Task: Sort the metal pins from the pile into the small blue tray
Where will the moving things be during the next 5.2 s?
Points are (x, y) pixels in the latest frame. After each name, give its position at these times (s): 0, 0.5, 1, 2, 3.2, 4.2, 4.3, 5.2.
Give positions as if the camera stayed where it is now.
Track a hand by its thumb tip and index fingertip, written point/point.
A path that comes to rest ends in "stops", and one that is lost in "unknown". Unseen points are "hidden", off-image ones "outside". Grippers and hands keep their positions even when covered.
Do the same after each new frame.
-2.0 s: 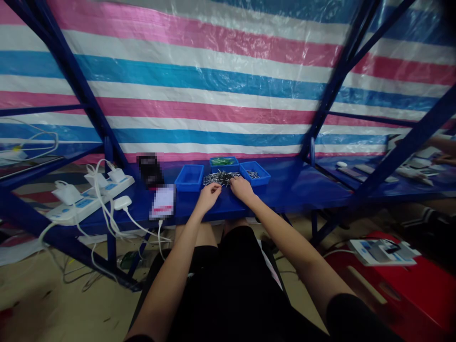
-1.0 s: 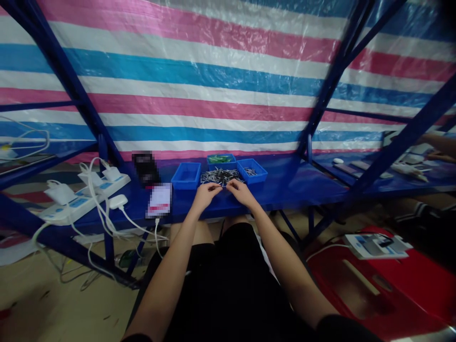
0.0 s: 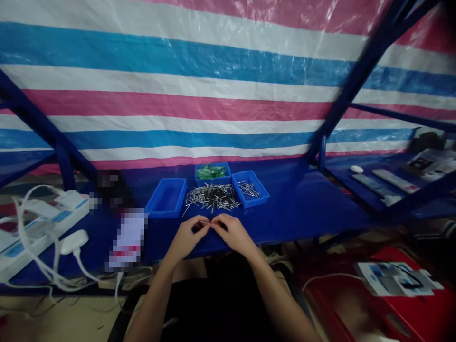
left hand: (209, 225)/(210, 224) (207, 222)/(208, 221) (207, 223)/(209, 221) (206, 223)/(207, 221) (211, 229)/(210, 226) (208, 226)/(210, 222) (207, 226)/(208, 222) (197, 218)/(201, 213)
right hand: (214, 225)/(211, 226) (217, 217)/(214, 215) (211, 223)/(209, 224) (214, 225)/(211, 225) (213, 226)/(212, 226) (212, 227)/(211, 231) (211, 228)/(210, 231) (249, 193)/(249, 194)

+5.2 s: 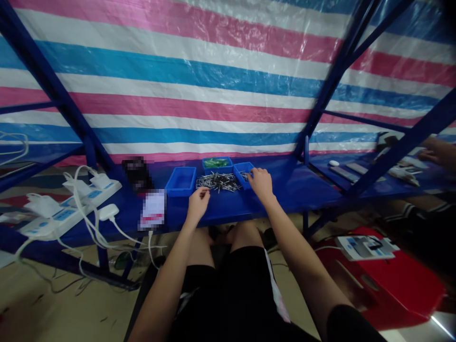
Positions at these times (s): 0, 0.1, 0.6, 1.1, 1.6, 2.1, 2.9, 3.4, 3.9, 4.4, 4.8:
left hand: (209, 193)/(211, 191) (209, 195)/(210, 193) (211, 190)/(211, 191) (219, 199)/(220, 200) (221, 201)/(221, 199) (219, 200)/(219, 200) (221, 203)/(221, 203) (220, 202)/(221, 201) (218, 198)/(220, 198) (219, 199)/(221, 198) (218, 198)/(218, 199)
right hand: (248, 173)/(249, 175) (242, 179)/(241, 179) (228, 195)/(226, 197) (226, 197)/(224, 196) (222, 201)/(221, 202) (225, 197)/(222, 195) (223, 201)/(222, 203) (224, 200)/(222, 196) (226, 197)/(224, 199) (224, 198)/(222, 202) (223, 201)/(220, 198)

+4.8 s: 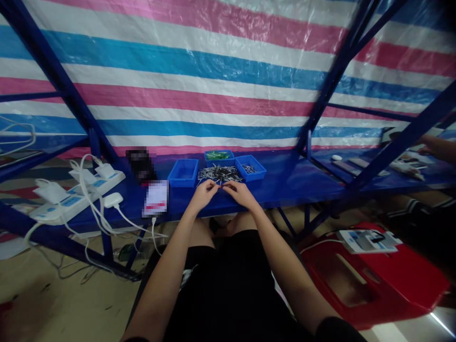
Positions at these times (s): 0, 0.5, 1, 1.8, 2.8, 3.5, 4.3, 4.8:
left hand: (220, 186)/(219, 188) (223, 191)/(222, 190) (221, 189)/(221, 189) (214, 184)/(216, 185) (210, 186)/(213, 184) (221, 190)/(222, 186) stops
right hand: (225, 189)/(222, 187) (225, 191)/(223, 193) (225, 190)/(224, 190) (255, 159)/(254, 159) (212, 172)/(211, 171) (227, 184)/(224, 179) (224, 187)/(224, 189) (225, 186)/(223, 189)

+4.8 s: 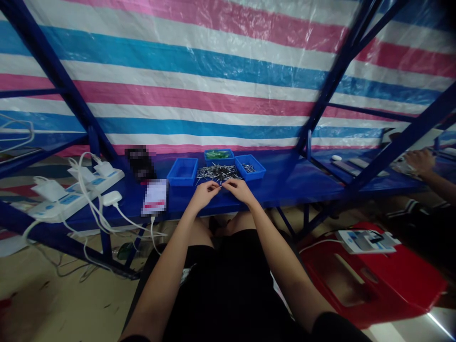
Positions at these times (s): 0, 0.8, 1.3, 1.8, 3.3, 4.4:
left hand: (220, 188)/(220, 189) (220, 188)/(221, 187) (220, 189)/(221, 188) (220, 190)/(218, 189) (216, 183)/(218, 181) (215, 185)/(215, 179)
right hand: (224, 185)/(222, 188) (224, 186)/(222, 186) (220, 191)/(220, 192) (222, 189)/(221, 190) (234, 174)/(233, 176) (229, 182)/(228, 184)

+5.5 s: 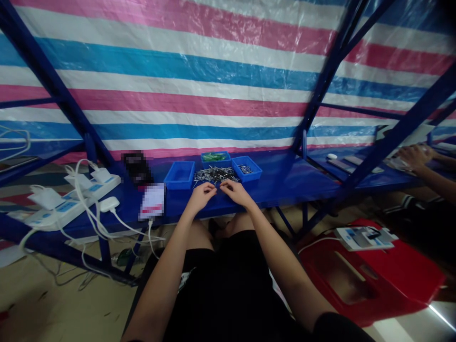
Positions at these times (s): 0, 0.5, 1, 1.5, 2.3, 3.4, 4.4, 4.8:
right hand: (222, 188)/(220, 187) (222, 189)/(220, 190) (221, 189)/(219, 191) (222, 189)/(219, 186) (235, 182)/(236, 180) (221, 190)/(219, 192) stops

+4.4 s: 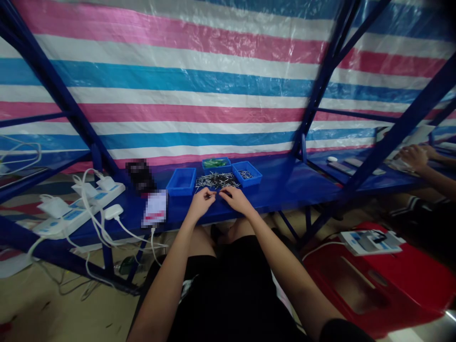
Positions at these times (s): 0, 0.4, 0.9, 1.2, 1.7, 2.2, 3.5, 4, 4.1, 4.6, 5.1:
left hand: (215, 196)/(213, 198) (218, 196)/(217, 196) (216, 193)/(216, 193) (219, 197)/(219, 197) (219, 196)/(219, 196) (214, 192)/(215, 195) (214, 192)/(215, 191) (220, 198)/(222, 197) stops
right hand: (221, 193)/(219, 193) (221, 193)/(220, 195) (219, 196)/(217, 196) (222, 194)/(219, 197) (223, 193)/(221, 191) (223, 193)/(222, 195) (232, 189)/(231, 190) (224, 197)/(222, 197) stops

